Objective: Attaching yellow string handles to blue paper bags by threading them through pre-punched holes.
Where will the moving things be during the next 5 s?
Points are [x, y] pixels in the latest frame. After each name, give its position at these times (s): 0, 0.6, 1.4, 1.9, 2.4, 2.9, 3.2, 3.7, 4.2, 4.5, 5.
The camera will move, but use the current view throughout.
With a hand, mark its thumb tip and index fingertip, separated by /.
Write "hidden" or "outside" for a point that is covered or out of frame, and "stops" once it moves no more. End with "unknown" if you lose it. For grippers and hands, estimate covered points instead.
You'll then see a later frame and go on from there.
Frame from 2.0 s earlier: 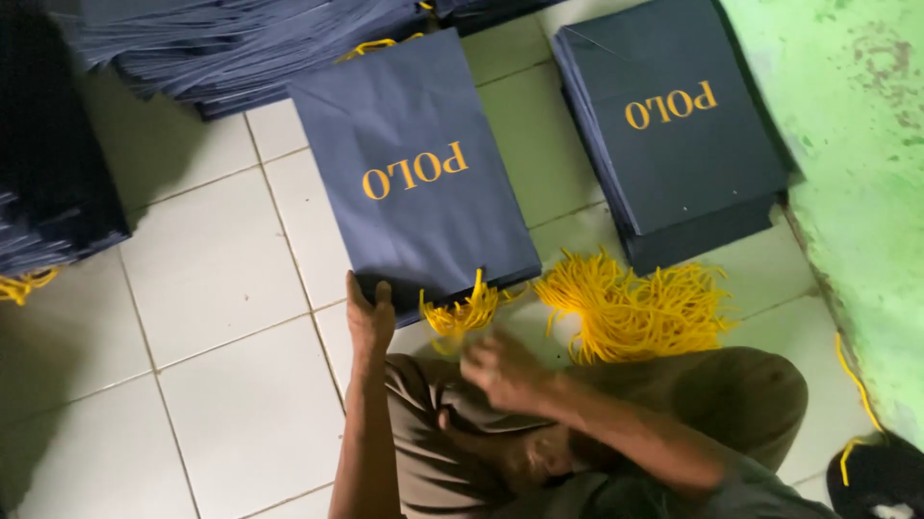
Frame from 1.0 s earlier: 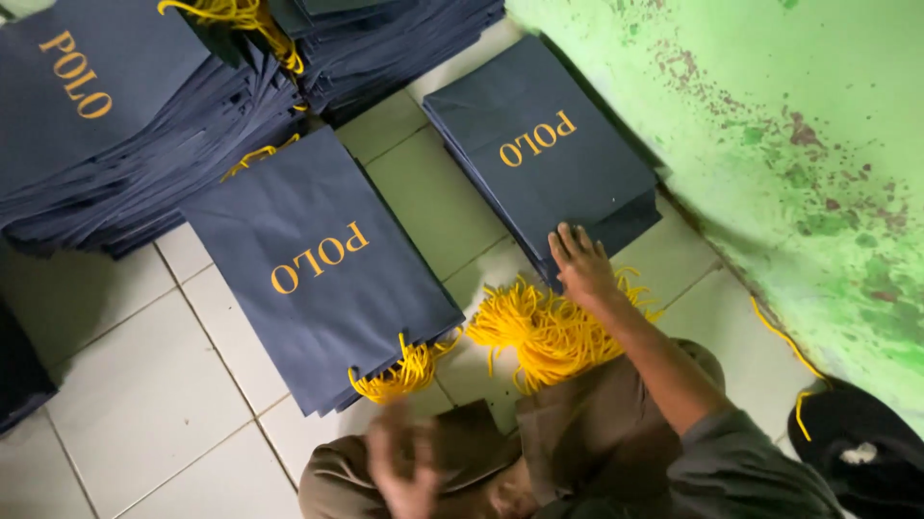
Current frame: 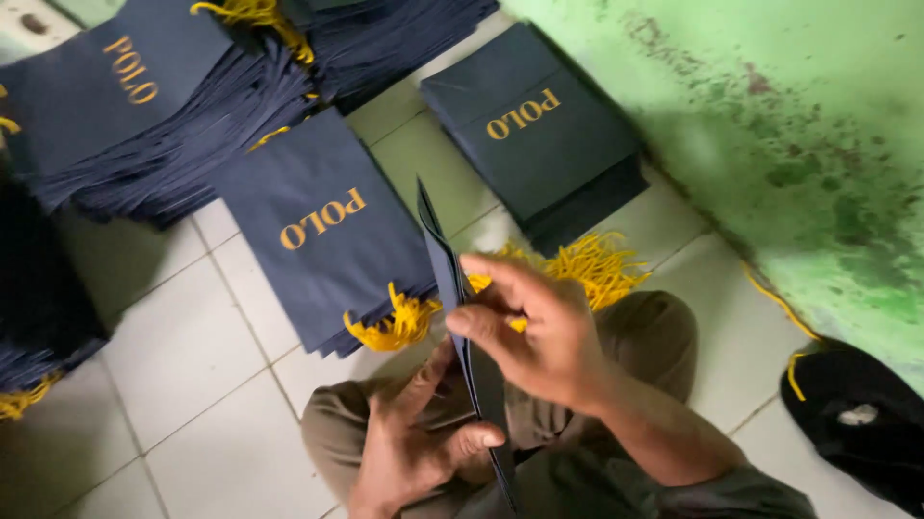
blue POLO paper bag: [469, 339] [425, 398] [375, 384] [381, 382] [406, 356] [399, 367] [402, 366] [406, 365] [405, 381] [399, 379] [398, 373]
yellow string handle: hidden hidden hidden [571, 306] [481, 361] [507, 372] [531, 353] [546, 355] [598, 335] [425, 420] [432, 425]
left hand: [494, 437]/[458, 341] [346, 405]/[348, 370] [349, 442]/[304, 402] [380, 434]/[383, 407] [467, 433]/[465, 405] [434, 451]/[430, 459] [422, 455]/[424, 460] [417, 454]/[418, 453] [403, 433]/[400, 418] [419, 449]/[416, 424] [443, 453]/[428, 414]
right hand: [452, 322]/[459, 269] [463, 367]/[464, 315] [519, 341]/[531, 326] [546, 306]/[549, 310] [481, 396]/[475, 388] [597, 282]/[577, 274] [620, 271]/[605, 263] [662, 268]/[648, 255] [475, 395]/[471, 387] [431, 421]/[427, 409] [433, 416]/[440, 418]

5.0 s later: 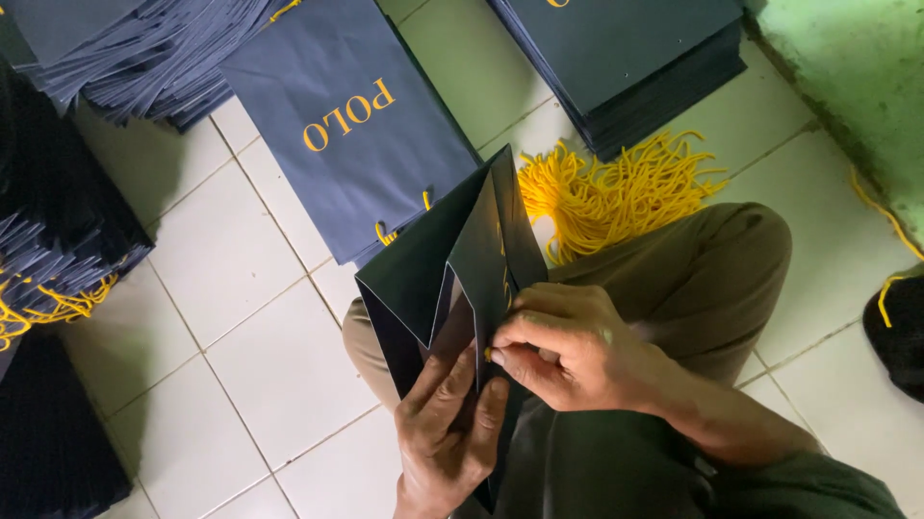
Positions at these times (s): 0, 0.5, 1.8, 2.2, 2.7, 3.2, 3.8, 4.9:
blue POLO paper bag: [459, 303] [462, 298] [490, 301] [492, 303] [510, 295] [553, 300] [556, 267] [590, 280]
yellow string handle: [489, 353] [563, 288] [554, 315] [553, 309] [552, 302] [559, 311] [565, 259] [596, 262]
left hand: [500, 383]/[483, 341] [512, 377]/[491, 341] [511, 342]/[513, 328] [521, 341]/[514, 328] [505, 308]/[510, 316] [542, 324]/[545, 324] [568, 294]/[572, 276] [570, 267]/[573, 264]
right hand: [490, 344]/[498, 346] [522, 335]/[541, 351] [530, 321]/[556, 332] [544, 321]/[557, 340] [568, 319]/[543, 283] [591, 283]/[573, 290] [582, 280]/[561, 264] [626, 259]/[615, 268]

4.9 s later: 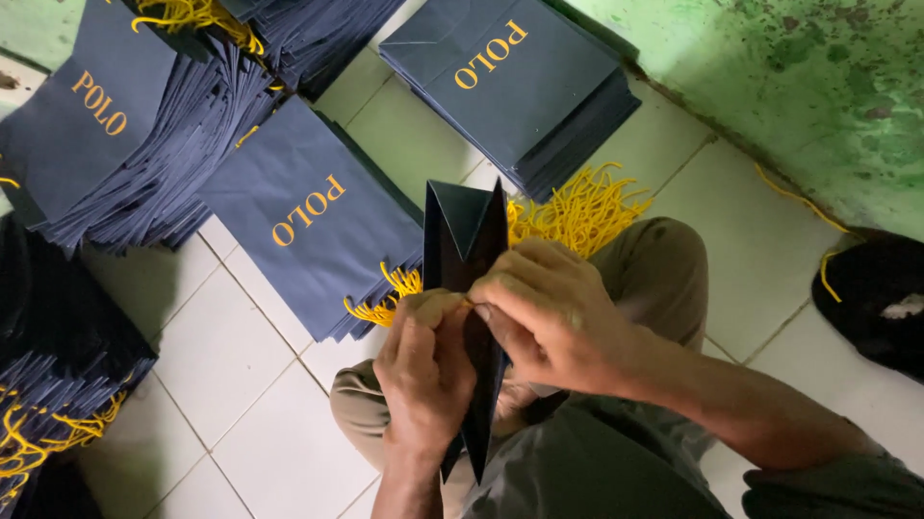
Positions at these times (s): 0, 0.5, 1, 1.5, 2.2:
yellow string handle: [468, 301] [475, 326] [471, 325] [479, 322] [489, 318]
left hand: [456, 309]/[456, 306] [474, 333]/[462, 321] [454, 328]/[453, 327] [497, 327]/[489, 307] [525, 381]/[475, 325]
right hand: [481, 295]/[479, 304] [477, 330]/[485, 332] [482, 326]/[481, 324] [487, 306]/[508, 318] [505, 304]/[542, 305]

